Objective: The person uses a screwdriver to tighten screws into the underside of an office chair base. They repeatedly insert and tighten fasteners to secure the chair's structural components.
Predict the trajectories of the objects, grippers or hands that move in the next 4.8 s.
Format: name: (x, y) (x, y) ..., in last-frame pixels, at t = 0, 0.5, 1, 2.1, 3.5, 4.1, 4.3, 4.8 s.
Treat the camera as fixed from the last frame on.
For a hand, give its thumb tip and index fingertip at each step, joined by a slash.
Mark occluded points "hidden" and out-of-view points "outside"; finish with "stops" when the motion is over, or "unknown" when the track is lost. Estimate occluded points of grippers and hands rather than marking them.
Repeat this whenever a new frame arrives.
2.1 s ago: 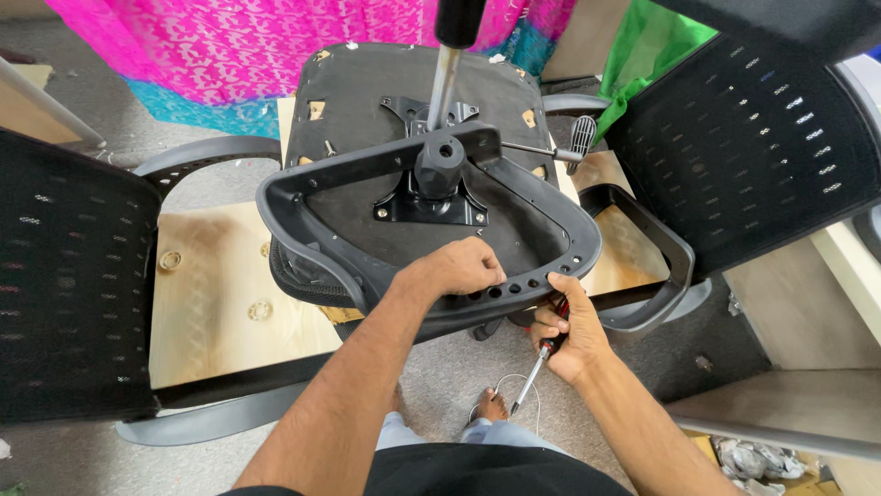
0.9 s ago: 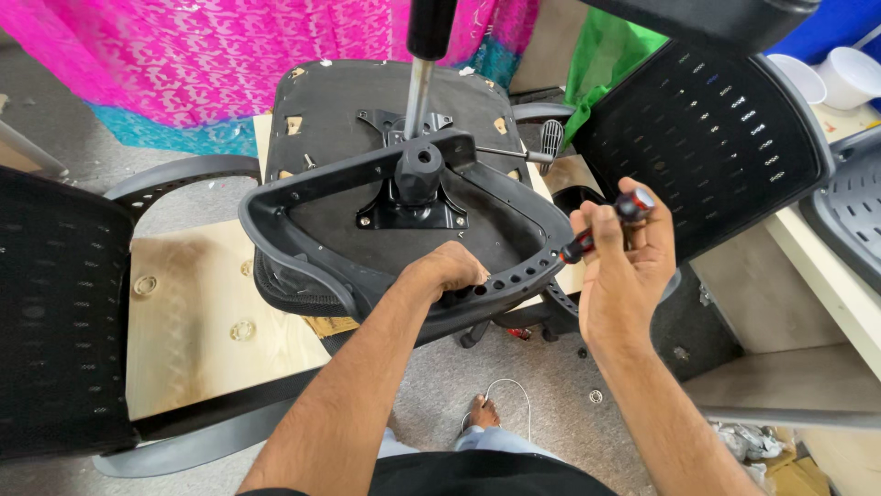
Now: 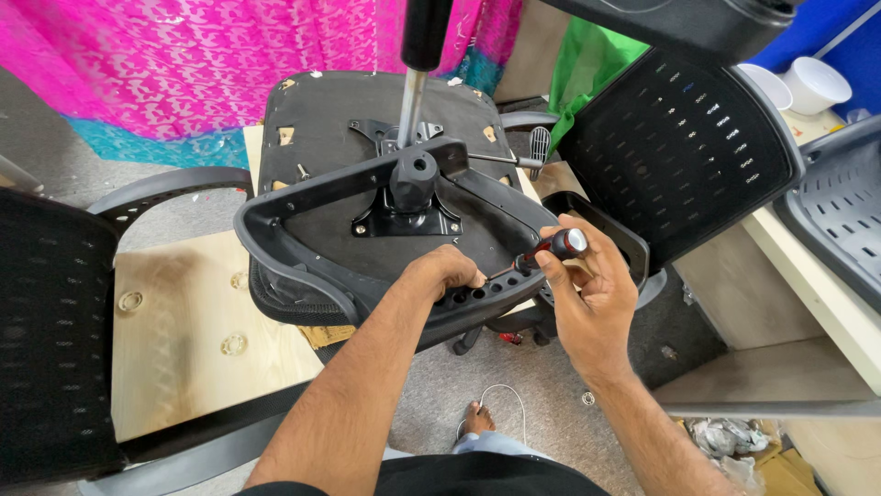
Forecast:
red and black screwdriver: (541, 254) (538, 254) (534, 255) (528, 261) (532, 245) (552, 237) (555, 237) (549, 239)
right hand: (544, 259)/(565, 220) (539, 261)/(560, 220) (536, 264)/(556, 223) (514, 271)/(541, 227) (537, 250)/(562, 187) (555, 233)/(590, 179) (558, 232)/(591, 180) (553, 235)/(585, 190)

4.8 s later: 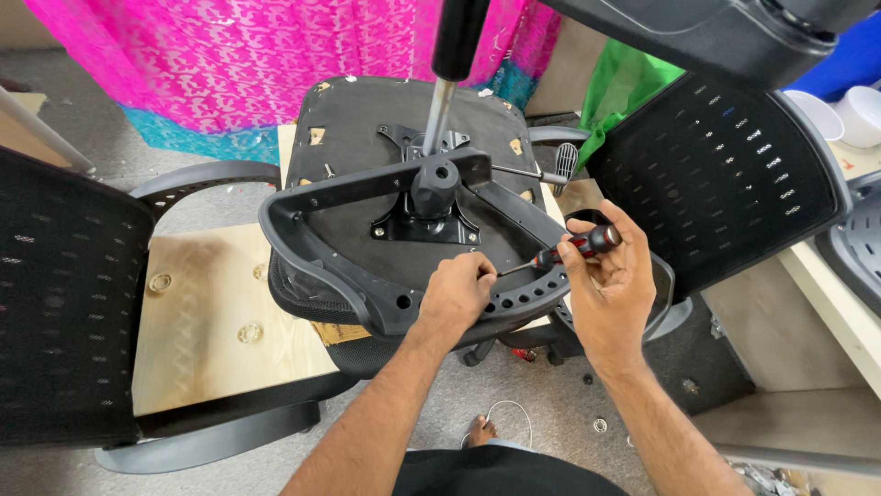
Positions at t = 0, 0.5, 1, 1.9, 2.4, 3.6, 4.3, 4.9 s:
red and black screwdriver: (562, 254) (557, 248) (553, 246) (529, 269) (521, 278) (494, 272) (473, 267) (448, 268)
small dark screw: (496, 276) (484, 258) (474, 252) stops
left hand: (490, 277)/(491, 275) (468, 251)/(466, 251) (466, 247)/(466, 244) (413, 309)/(419, 287) (408, 294)/(418, 286) (414, 297)/(417, 286) (420, 303)/(426, 291) (417, 299)/(427, 293)
right hand: (566, 249)/(602, 206) (567, 244)/(599, 216) (567, 241)/(596, 220) (561, 251)/(584, 243) (550, 267)/(584, 259) (500, 271)/(534, 245) (475, 269)/(502, 235) (446, 276)/(476, 243)

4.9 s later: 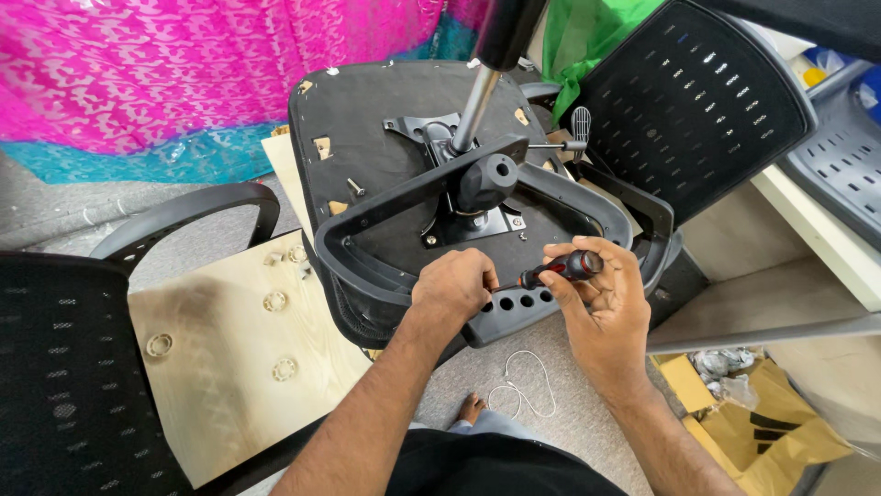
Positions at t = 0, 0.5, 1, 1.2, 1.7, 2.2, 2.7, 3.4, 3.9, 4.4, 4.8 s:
red and black screwdriver: (551, 271) (537, 266) (532, 270) (520, 261) (521, 267) (519, 259) (529, 259) (539, 248) stops
grey plastic loop armrest with holes: (475, 238) (471, 236) (471, 236) (470, 235) (471, 232) (472, 232) (476, 232) (487, 229) (491, 231) (502, 241) (505, 244)
left hand: (483, 298)/(491, 290) (487, 297)/(487, 290) (478, 289)/(486, 289) (481, 293)/(485, 291) (479, 290)/(481, 290) (482, 290)/(484, 292) (499, 290)/(494, 287) (540, 270)/(532, 231) (542, 279)/(531, 247) (541, 277)/(537, 225) (542, 276)/(527, 245)
right hand: (549, 280)/(578, 242) (538, 273)/(554, 228) (529, 275)/(556, 229) (526, 274)/(546, 240) (519, 278)/(550, 247) (525, 272)/(544, 240) (531, 261)/(555, 234) (539, 255)/(555, 220) (534, 265)/(550, 228) (547, 265)/(557, 219) (542, 268)/(550, 233)

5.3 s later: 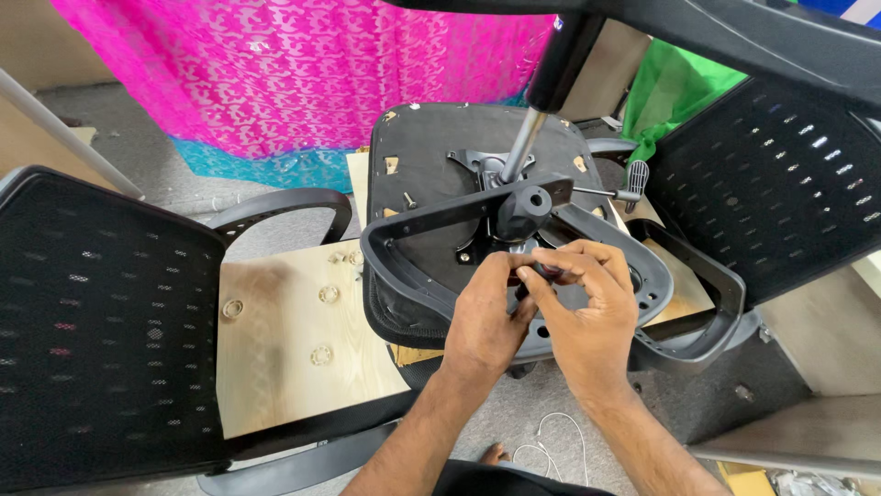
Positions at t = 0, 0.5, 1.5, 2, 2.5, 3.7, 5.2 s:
left hand: (537, 294)/(526, 263) (534, 292)/(531, 249) (540, 296)/(535, 258) (532, 289)/(523, 262) (536, 290)/(535, 252) (548, 287)/(528, 258) (542, 288)/(533, 247)
right hand: (528, 277)/(537, 253) (529, 279)/(544, 245) (531, 284)/(545, 256) (526, 289)/(543, 253) (543, 284)/(558, 235) (540, 284)/(555, 232) (540, 279)/(555, 241)

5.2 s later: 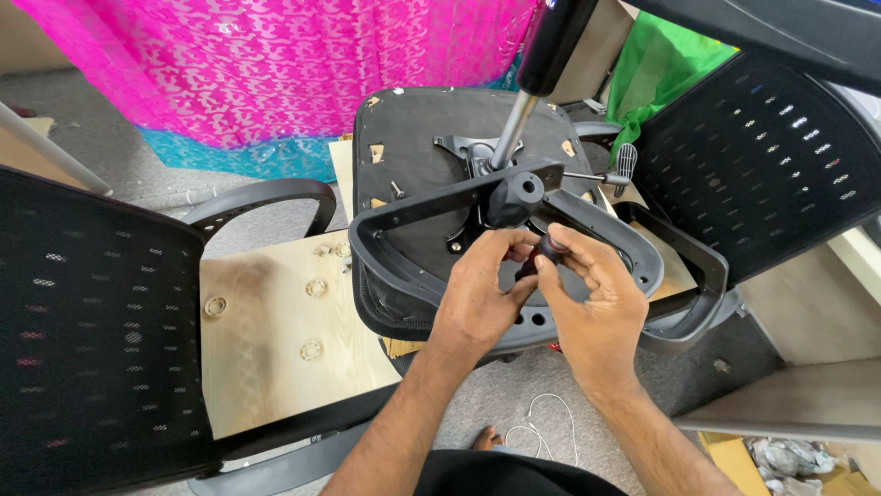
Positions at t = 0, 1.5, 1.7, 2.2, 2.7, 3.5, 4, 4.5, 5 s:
right hand: (540, 269)/(554, 230) (550, 259)/(561, 229) (554, 259)/(557, 225) (552, 267)/(555, 230) (548, 265)/(553, 228) (544, 266)/(547, 233) (548, 262)/(553, 232) (547, 267)/(553, 239) (542, 273)/(553, 249)

